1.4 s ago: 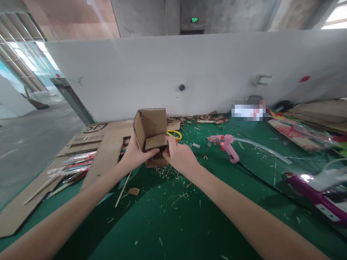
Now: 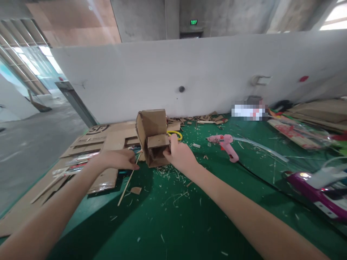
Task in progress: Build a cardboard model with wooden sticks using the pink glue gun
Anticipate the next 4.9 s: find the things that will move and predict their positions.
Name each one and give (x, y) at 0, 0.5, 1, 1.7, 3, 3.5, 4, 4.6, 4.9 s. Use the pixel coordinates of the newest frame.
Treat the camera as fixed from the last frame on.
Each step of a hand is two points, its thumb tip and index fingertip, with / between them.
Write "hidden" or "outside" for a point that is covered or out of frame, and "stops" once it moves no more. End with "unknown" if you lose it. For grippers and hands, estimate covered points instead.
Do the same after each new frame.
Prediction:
small open cardboard box: (158, 148) (159, 149) (167, 159) (170, 159) (178, 160) (179, 161) stops
long wooden stick: (129, 181) (112, 166) (135, 174) (170, 186) stops
short thin wooden skewer: (201, 181) (201, 181) (201, 181) hidden (173, 150) (173, 154) (173, 154) (173, 156) hidden
left hand: (137, 167)/(128, 167) (120, 156)/(116, 157) unknown
right hand: (170, 149)/(169, 141) (171, 150)/(170, 141) (181, 157)/(180, 148) (200, 161)/(202, 162) (176, 119)/(181, 136) (170, 124)/(177, 138) (168, 125)/(175, 137) (167, 126)/(173, 138) (165, 127)/(172, 139)

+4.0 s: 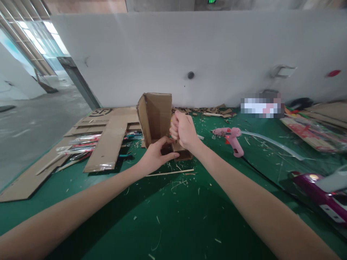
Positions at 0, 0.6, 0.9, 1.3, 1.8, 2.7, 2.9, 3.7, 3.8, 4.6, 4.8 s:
small open cardboard box: (181, 151) (180, 152) (180, 152) (179, 152) (179, 152) (181, 149) (180, 150) (178, 140) stops
short thin wooden skewer: (176, 142) (175, 144) hidden hidden hidden hidden hidden (179, 139) (179, 140) (175, 158) (175, 159)
left hand: (178, 154)/(176, 144) (179, 155)/(176, 145) (178, 154)/(176, 145) (178, 154)/(176, 145) (178, 154)/(175, 146) (178, 155)/(175, 142) (177, 160)/(175, 140) (172, 150)/(171, 129) (168, 148)/(172, 130) (176, 168)/(171, 126) (175, 168)/(171, 127)
right hand: (173, 111)/(179, 124) (172, 112)/(177, 125) (169, 112)/(176, 126) (170, 115)/(175, 126) (170, 120)/(175, 129) (173, 128)/(167, 133) (172, 131)/(166, 137) (183, 142)/(173, 122) (180, 143)/(172, 123) (177, 164)/(180, 126) (177, 165)/(179, 128)

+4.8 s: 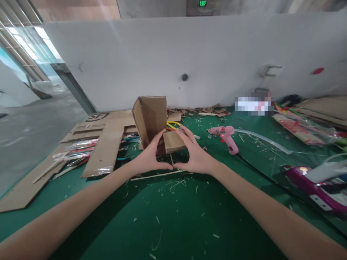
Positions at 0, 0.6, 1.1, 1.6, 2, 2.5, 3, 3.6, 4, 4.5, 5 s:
small open cardboard box: (173, 142) (176, 147) (175, 139) (182, 137) (183, 133) (182, 135) (183, 135) (182, 137) (182, 138) (178, 144) (177, 146)
short thin wooden skewer: (172, 159) (168, 154) (166, 150) (179, 150) (173, 146) (171, 144) (171, 145) (172, 146) (174, 148) (169, 149) hidden
left hand: (172, 168)/(167, 129) (170, 158)/(171, 137) (163, 146)/(164, 141) (173, 158)/(180, 153) (168, 149)/(173, 148) (165, 145)/(169, 146) (166, 147)/(169, 148) (167, 148)/(168, 154) (168, 150)/(169, 155) (169, 156)/(173, 150) (169, 146)/(175, 138)
right hand: (175, 165)/(175, 129) (178, 153)/(181, 126) (181, 148)/(180, 132) (186, 134)/(185, 126) (190, 133)/(189, 117) (193, 131)/(188, 119) (194, 129)/(186, 120) (191, 130)/(183, 123) (191, 131)/(183, 128) (187, 132)/(185, 133) (186, 134)/(178, 133)

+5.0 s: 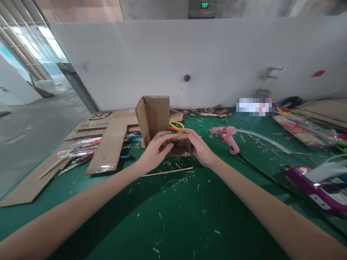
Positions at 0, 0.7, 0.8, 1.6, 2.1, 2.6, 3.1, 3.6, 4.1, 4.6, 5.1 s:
small open cardboard box: (179, 145) (181, 146) (182, 146) (182, 151) (175, 142) (172, 140) (172, 139) (174, 145) (174, 146) (170, 140) (172, 143)
short thin wooden skewer: hidden hidden hidden hidden (181, 141) (179, 137) (178, 134) (176, 135) (175, 136) (173, 137) (177, 141)
left hand: (172, 145)/(178, 137) (174, 145)/(183, 140) (174, 144)/(183, 140) (176, 149)/(186, 145) (169, 138)/(173, 133) (166, 135)/(170, 131) (167, 136)/(168, 130) (171, 144)/(175, 137) (170, 144)/(174, 137) (164, 135)/(165, 131) (167, 137)/(168, 134)
right hand: (188, 133)/(181, 132) (189, 137)/(182, 130) (189, 138)/(182, 130) (188, 142)/(181, 136) (186, 138)/(183, 127) (179, 150)/(175, 136) (182, 147)/(181, 133) (181, 150)/(181, 150) (180, 152)/(179, 153) (196, 138)/(197, 124) (183, 142)/(177, 136)

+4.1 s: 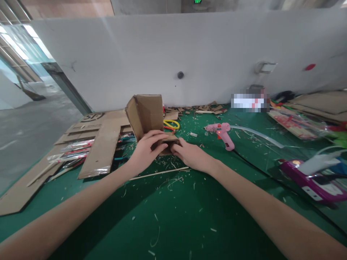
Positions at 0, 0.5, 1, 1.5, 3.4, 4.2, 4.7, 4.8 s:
small open cardboard box: (168, 145) (164, 140) (166, 142) (163, 138) (152, 119) (168, 142) (172, 143) (171, 144)
short thin wooden skewer: (169, 136) (167, 137) (171, 140) (169, 136) (162, 111) (175, 137) (179, 135) (178, 136)
left hand: (164, 143)/(168, 137) (158, 135)/(159, 131) (160, 137)/(162, 133) (154, 131)/(158, 129) (135, 114)/(140, 113) (167, 140)/(165, 134) (161, 136)/(168, 130) (157, 135)/(172, 136)
right hand: (175, 152)/(174, 152) (190, 136)/(191, 122) (177, 141)/(171, 135) (181, 140)/(179, 136) (200, 146)/(185, 131) (182, 145)/(181, 150) (184, 140)/(188, 150) (183, 141)/(185, 151)

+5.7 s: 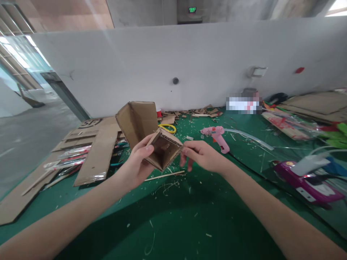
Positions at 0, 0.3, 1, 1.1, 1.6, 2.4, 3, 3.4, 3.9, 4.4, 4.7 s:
small open cardboard box: (163, 149) (156, 139) (157, 142) (157, 144) (157, 146) (158, 146) (156, 148) (163, 152) (159, 148) (160, 149) (164, 153)
short thin wooden skewer: (175, 142) (176, 140) (186, 134) (180, 143) (175, 150) (174, 150) (172, 153) (175, 154) (174, 154) (180, 147) (181, 142)
left hand: (156, 145)/(163, 136) (148, 134)/(153, 130) (165, 154)/(159, 128) (165, 155)/(161, 130) (163, 155)/(160, 132) (162, 152)/(163, 134) (161, 152)/(161, 140) (168, 158)/(168, 143) (163, 152)/(164, 138) (163, 149)/(159, 132) (165, 151)/(165, 140)
right hand: (179, 150)/(184, 160) (181, 146)/(182, 153) (196, 140)/(204, 151) (193, 146)/(204, 157) (187, 152)/(194, 165) (182, 153)/(185, 163) (179, 156)/(181, 164) (176, 157)/(180, 162) (179, 158)/(184, 165) (192, 149)/(198, 161) (195, 139)/(195, 148)

